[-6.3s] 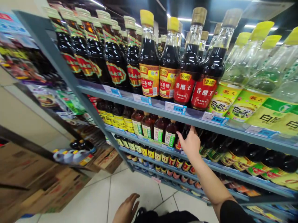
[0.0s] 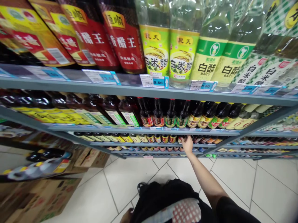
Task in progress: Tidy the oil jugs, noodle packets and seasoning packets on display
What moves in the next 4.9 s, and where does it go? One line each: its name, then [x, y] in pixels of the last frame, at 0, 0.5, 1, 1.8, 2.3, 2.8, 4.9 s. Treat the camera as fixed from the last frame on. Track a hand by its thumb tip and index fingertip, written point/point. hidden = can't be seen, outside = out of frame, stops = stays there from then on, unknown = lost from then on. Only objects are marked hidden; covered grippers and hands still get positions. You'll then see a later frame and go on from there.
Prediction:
small dark bottle with orange label: [187, 140] [183, 139] [180, 138] [182, 139] stops

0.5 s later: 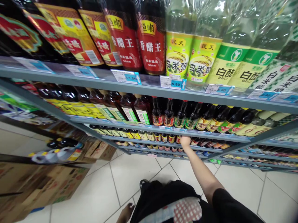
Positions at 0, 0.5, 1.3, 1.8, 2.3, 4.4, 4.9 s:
small dark bottle with red and yellow label: [164, 138] [164, 138] [171, 138] [170, 139] [169, 140] [165, 138] [165, 138]

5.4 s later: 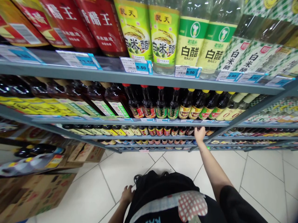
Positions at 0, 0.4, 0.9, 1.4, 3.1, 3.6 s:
left hand: [132, 190]/[131, 187] [128, 193]/[127, 190] [130, 193]/[129, 191] [130, 196]/[129, 192] [131, 193]/[130, 191] [130, 190]/[129, 188]
right hand: [196, 127]/[197, 127] [192, 126]/[194, 125] [193, 127]/[193, 124] [201, 125]/[204, 127] [207, 125]/[207, 123] [205, 126]/[205, 124]

